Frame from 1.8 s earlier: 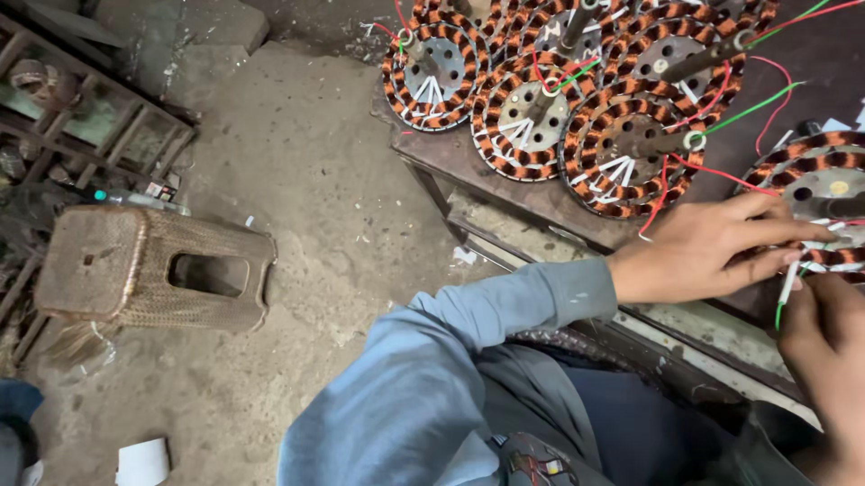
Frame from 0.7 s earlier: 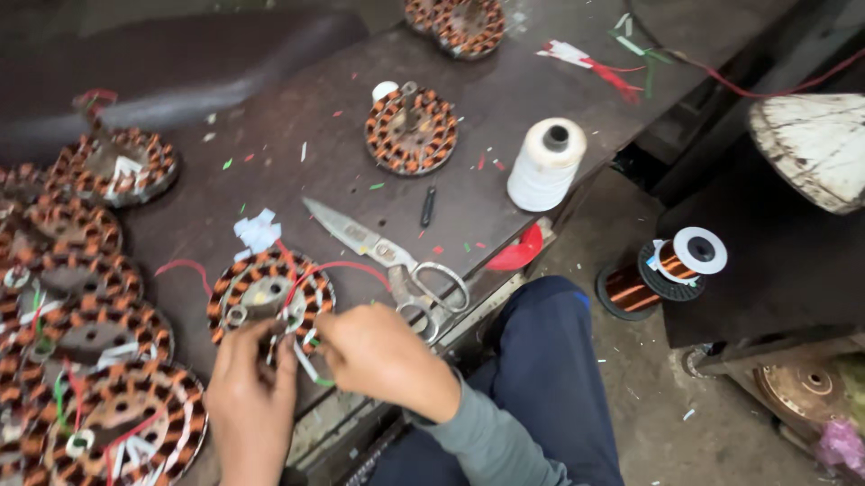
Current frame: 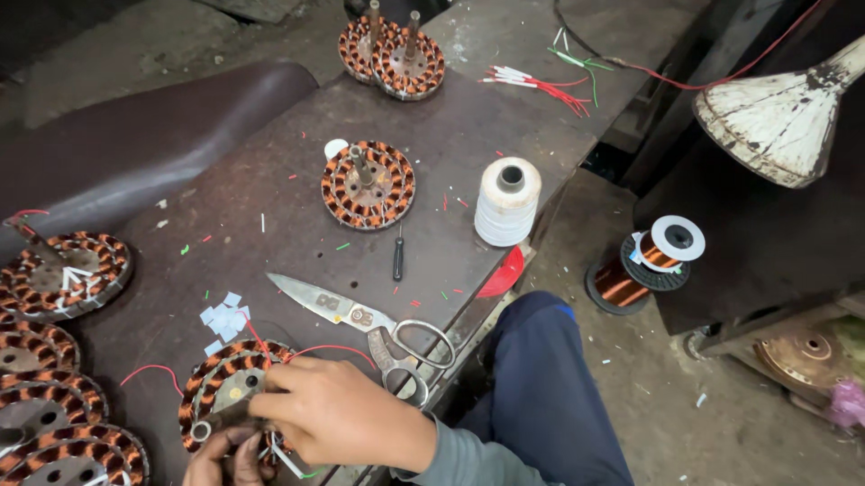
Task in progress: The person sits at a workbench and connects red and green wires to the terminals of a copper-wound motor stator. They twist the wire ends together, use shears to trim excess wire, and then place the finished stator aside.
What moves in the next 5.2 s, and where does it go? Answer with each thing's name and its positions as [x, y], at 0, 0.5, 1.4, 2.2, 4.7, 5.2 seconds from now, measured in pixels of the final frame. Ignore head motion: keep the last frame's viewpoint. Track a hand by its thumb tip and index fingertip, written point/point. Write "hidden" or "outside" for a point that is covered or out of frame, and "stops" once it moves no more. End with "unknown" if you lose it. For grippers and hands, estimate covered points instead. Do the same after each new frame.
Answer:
copper-wound stator with red and green lead wires: [243, 397] [235, 402] [231, 411] [236, 415] [252, 412] [242, 426]
left hand: [251, 439]/[248, 438] [273, 460]/[263, 452] [271, 485]/[255, 472] [271, 480]/[253, 476] [273, 452]/[266, 436] [261, 452]/[253, 450]
right hand: [283, 431]/[262, 417] [264, 429]/[252, 421] [266, 403]/[260, 392] [287, 366]/[291, 366] unknown

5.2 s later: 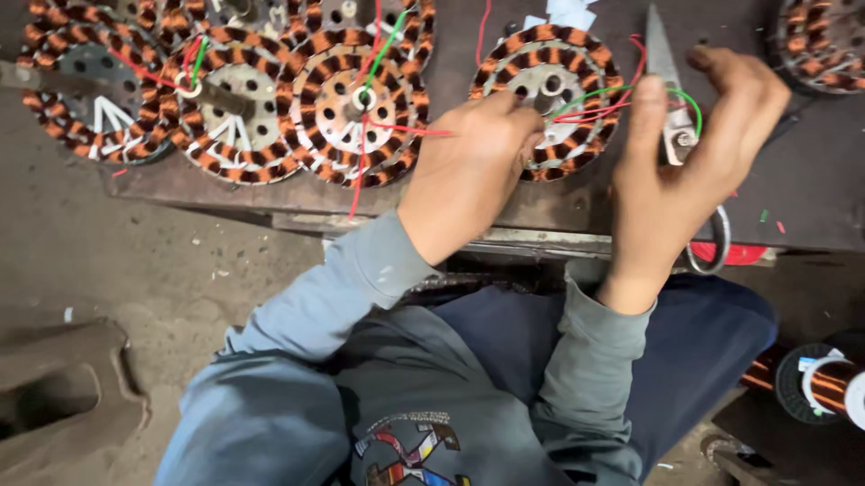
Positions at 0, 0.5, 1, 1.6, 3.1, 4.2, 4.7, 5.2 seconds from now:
left hand: [532, 144]/[528, 134] [542, 143]/[520, 147] [557, 140]/[535, 128] [542, 141]/[531, 138] [521, 136]/[515, 121] [534, 133]/[523, 111] [543, 169]/[538, 142] [542, 184]/[534, 150]
right hand: [652, 99]/[686, 76] [574, 164]/[627, 143] [561, 155]/[616, 105] [558, 154]/[619, 101] [580, 157]/[637, 105] [589, 169]/[600, 142] [665, 121]/[742, 95] [599, 155]/[607, 145]

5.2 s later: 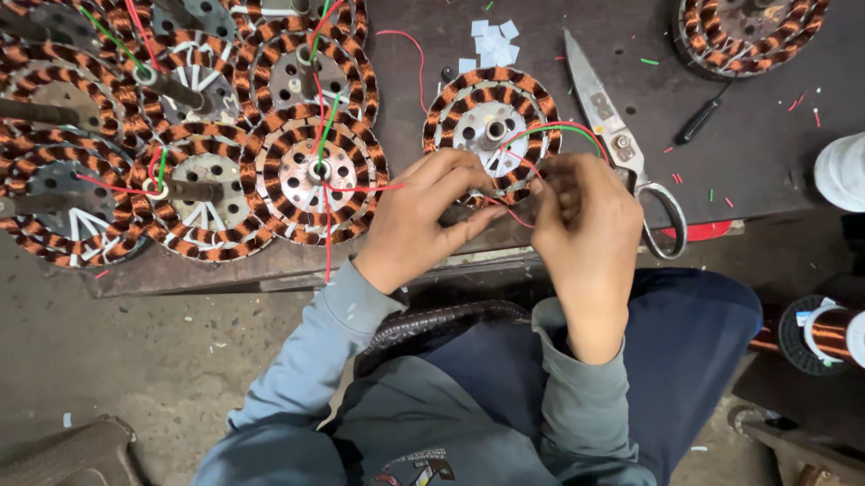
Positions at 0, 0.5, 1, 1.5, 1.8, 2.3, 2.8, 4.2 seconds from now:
left hand: [500, 215]/[486, 186] [494, 210]/[479, 184] [483, 205]/[478, 182] [482, 204]/[474, 180] [479, 205]/[477, 180] [479, 205]/[476, 178] [478, 203]/[478, 158] [474, 178]/[465, 117]
right hand: [544, 179]/[550, 170] [520, 174]/[530, 175] [503, 161]/[510, 163] [504, 166]/[515, 164] [503, 160]/[514, 160] [500, 164]/[512, 165] [501, 156]/[509, 157] [520, 174]/[525, 164]

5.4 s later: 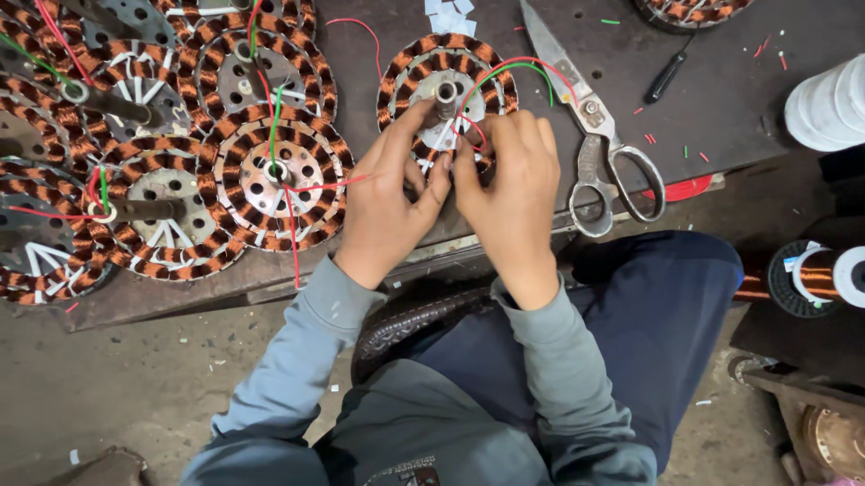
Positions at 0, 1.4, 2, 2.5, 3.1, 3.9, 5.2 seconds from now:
copper-wound stator with red and green lead wires: [447, 103] [457, 96] [455, 97] [449, 97] [450, 100] [459, 111] [472, 113]
left hand: [443, 162]/[427, 100] [442, 153]/[426, 96] [442, 155]/[425, 98] [439, 151]/[430, 101] [445, 161]/[424, 95] [465, 142]/[452, 129] [472, 150]/[455, 140]
right hand: [467, 146]/[483, 139] [471, 139]/[484, 142] [470, 143]/[481, 145] [462, 136]/[474, 141] [454, 131]/[472, 124] [542, 114]/[548, 124] [520, 133]/[526, 138]

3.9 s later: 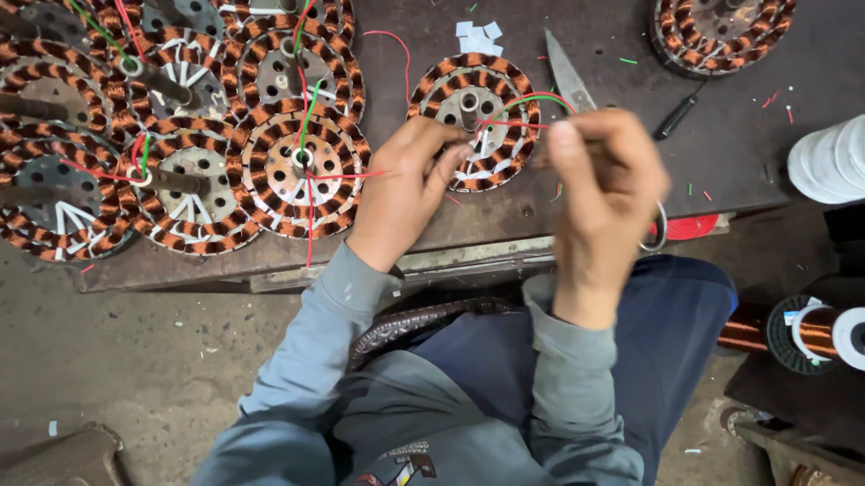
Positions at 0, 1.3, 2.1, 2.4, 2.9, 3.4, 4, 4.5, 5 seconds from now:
copper-wound stator with red and green lead wires: [473, 121] [484, 126] [482, 124] [474, 125] [462, 107] [466, 101] [471, 106] [476, 118] [475, 122]
left hand: [475, 151]/[465, 138] [481, 160]/[466, 149] [466, 158]/[463, 144] [457, 153]/[455, 136] [464, 163]/[471, 115] [456, 158]/[448, 136] [440, 145]/[452, 124] [448, 151]/[459, 130] [449, 154]/[460, 132]
right hand: [549, 130]/[554, 140] [527, 148]/[532, 154] [560, 133]/[557, 138] [523, 166]/[538, 159] [503, 151]/[515, 158] [495, 152]/[503, 157] [472, 142]/[485, 145] [476, 161]/[490, 149] [484, 150]/[493, 144]

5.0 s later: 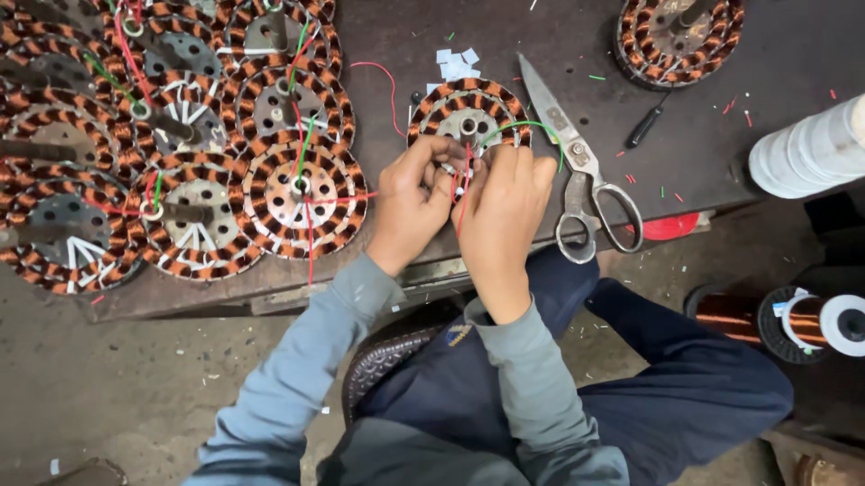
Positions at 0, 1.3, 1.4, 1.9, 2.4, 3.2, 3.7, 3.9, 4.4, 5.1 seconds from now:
copper-wound stator with red and green lead wires: [469, 138] [455, 123] [455, 125] [455, 125] [455, 124] [455, 119] [458, 130] [457, 132] stops
left hand: [445, 169]/[455, 147] [435, 172]/[436, 118] [434, 173]/[437, 118] [436, 172]/[439, 120] [434, 171]/[436, 119] [434, 165]/[435, 116] [435, 159]/[429, 128] [435, 158]/[429, 136] [435, 158]/[430, 142] [433, 159]/[429, 143]
right hand: [478, 163]/[487, 157] [491, 181]/[483, 143] [485, 194]/[479, 153] [490, 174]/[485, 153] [470, 160]/[472, 153] [474, 157]/[478, 143] [471, 161]/[479, 149] [467, 153]/[472, 133] [465, 149]/[471, 133] [459, 144]/[464, 126]

